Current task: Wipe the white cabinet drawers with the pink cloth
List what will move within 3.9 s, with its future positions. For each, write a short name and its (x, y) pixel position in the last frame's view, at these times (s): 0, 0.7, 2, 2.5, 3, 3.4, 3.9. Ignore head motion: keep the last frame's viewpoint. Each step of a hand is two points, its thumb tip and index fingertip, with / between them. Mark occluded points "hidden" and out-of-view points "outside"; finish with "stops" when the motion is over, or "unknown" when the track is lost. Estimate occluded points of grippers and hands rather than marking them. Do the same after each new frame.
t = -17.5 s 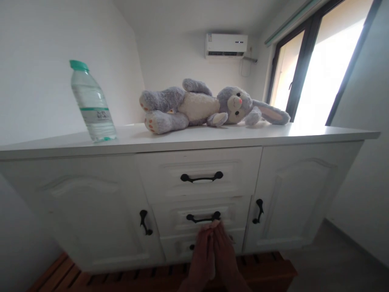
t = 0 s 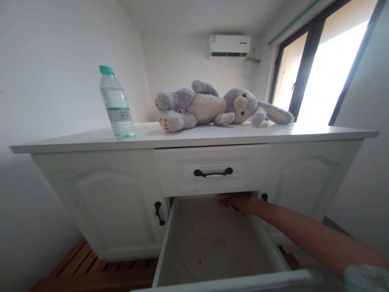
pink and red cloth: (230, 203) (215, 265) hidden (176, 200) (242, 197) (238, 218) (180, 214)
white drawer with black handle: (222, 276) (222, 276) (213, 222) (212, 210) stops
right hand: (223, 199)/(223, 202) (222, 282)/(221, 288) unknown

